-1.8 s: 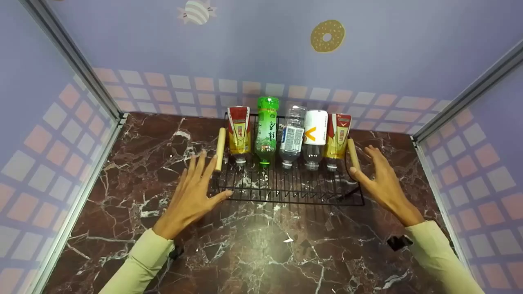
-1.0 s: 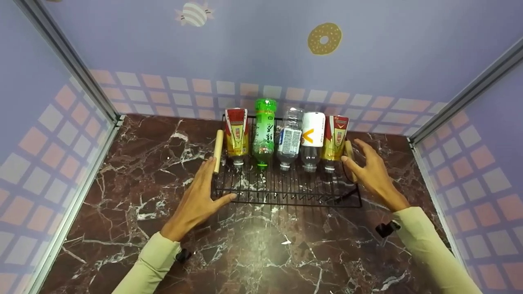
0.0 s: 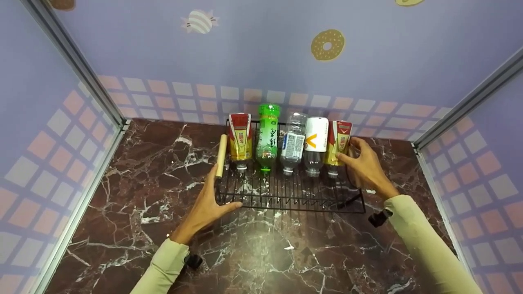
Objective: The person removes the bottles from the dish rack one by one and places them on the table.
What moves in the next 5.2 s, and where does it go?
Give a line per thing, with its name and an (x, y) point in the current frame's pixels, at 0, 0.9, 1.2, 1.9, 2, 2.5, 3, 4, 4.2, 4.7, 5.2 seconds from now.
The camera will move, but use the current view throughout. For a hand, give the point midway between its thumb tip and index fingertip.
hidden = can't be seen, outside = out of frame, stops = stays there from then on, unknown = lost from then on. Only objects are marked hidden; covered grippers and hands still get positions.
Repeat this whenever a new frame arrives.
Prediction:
red and yellow labeled plastic bottle: (337, 145) (338, 144) (337, 145) (337, 145) (338, 145) (342, 142) (345, 140) (334, 153) (329, 155) (319, 160) (314, 161)
right hand: (340, 143) (336, 139) (332, 141) (332, 141) (333, 140) (342, 136) (345, 134) (336, 145) (331, 148) (319, 153) (313, 156)

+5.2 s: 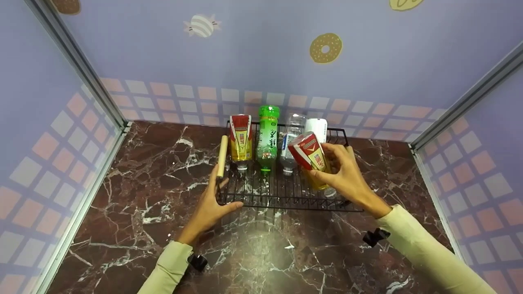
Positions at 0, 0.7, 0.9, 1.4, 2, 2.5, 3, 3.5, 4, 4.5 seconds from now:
red and yellow labeled plastic bottle: (313, 161) (305, 165) (303, 168) (294, 171) (290, 176) (287, 181) (283, 186) (280, 198) (279, 205) (280, 207)
left hand: (227, 180) (227, 180) (227, 180) (227, 180) (223, 181) (224, 180) (242, 188) (256, 197) (265, 203) (268, 205)
right hand: (313, 156) (305, 161) (302, 163) (294, 169) (289, 173) (285, 178) (282, 185) (279, 196) (276, 202) (278, 205)

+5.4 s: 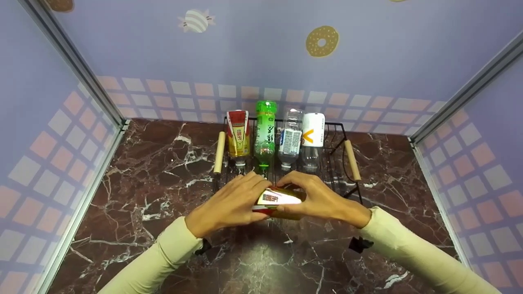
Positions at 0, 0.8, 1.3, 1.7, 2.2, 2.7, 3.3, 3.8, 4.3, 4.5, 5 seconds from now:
red and yellow labeled plastic bottle: (277, 200) (263, 188) (247, 175) (229, 160) (206, 150) (195, 147) (194, 151) (196, 155) (193, 152) (193, 149) (196, 145)
left hand: (267, 199) (249, 186) (232, 175) (216, 161) (201, 154) (190, 153) (191, 156) (194, 158) (193, 155) (194, 152) (195, 148)
right hand: (275, 195) (288, 178) (298, 167) (299, 165) (301, 164) (302, 163) (305, 161) stops

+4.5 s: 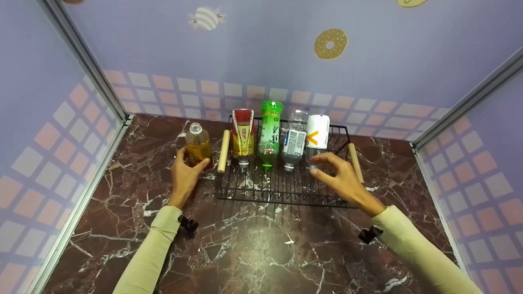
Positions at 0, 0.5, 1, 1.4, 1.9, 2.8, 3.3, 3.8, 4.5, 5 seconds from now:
left hand: (197, 149) (199, 145) (200, 143) (197, 142) (193, 145) (202, 160) (217, 165) (226, 169) stops
right hand: (309, 162) (312, 162) (315, 162) (317, 161) (318, 162) (321, 156) (322, 151) (324, 147) (326, 142) (323, 140)

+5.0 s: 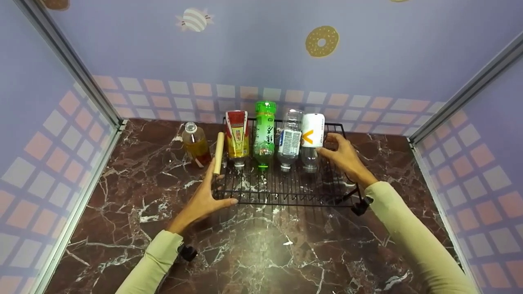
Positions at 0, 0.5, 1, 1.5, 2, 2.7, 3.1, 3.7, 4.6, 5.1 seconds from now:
clear bottle with white label and orange V: (311, 140) (311, 141) (312, 141) (311, 140) (317, 139) (321, 143) (321, 146) (320, 148) (317, 152) (309, 159)
right hand: (318, 139) (316, 138) (313, 140) (312, 142) (315, 141) (320, 147) (320, 149) (321, 151) (319, 157) (314, 163)

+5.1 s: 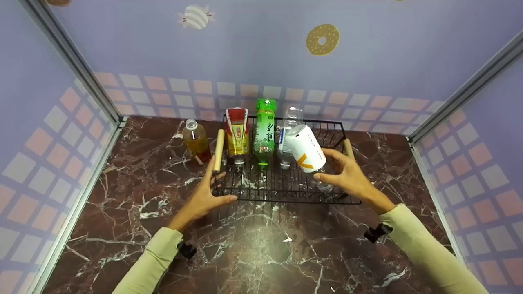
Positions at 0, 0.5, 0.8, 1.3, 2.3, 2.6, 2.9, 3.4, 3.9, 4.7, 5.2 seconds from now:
clear bottle with white label and orange V: (309, 156) (302, 162) (301, 165) (296, 166) (292, 174) (291, 176) (290, 179) (290, 181) (286, 185) (284, 192) (282, 195)
left hand: (223, 172) (223, 173) (223, 172) (223, 172) (225, 178) (232, 182) (237, 183) (243, 182) (252, 182) (268, 187) (272, 191)
right hand: (313, 160) (307, 167) (305, 169) (302, 170) (299, 176) (298, 178) (298, 179) (298, 181) (295, 184) (292, 190) (290, 193)

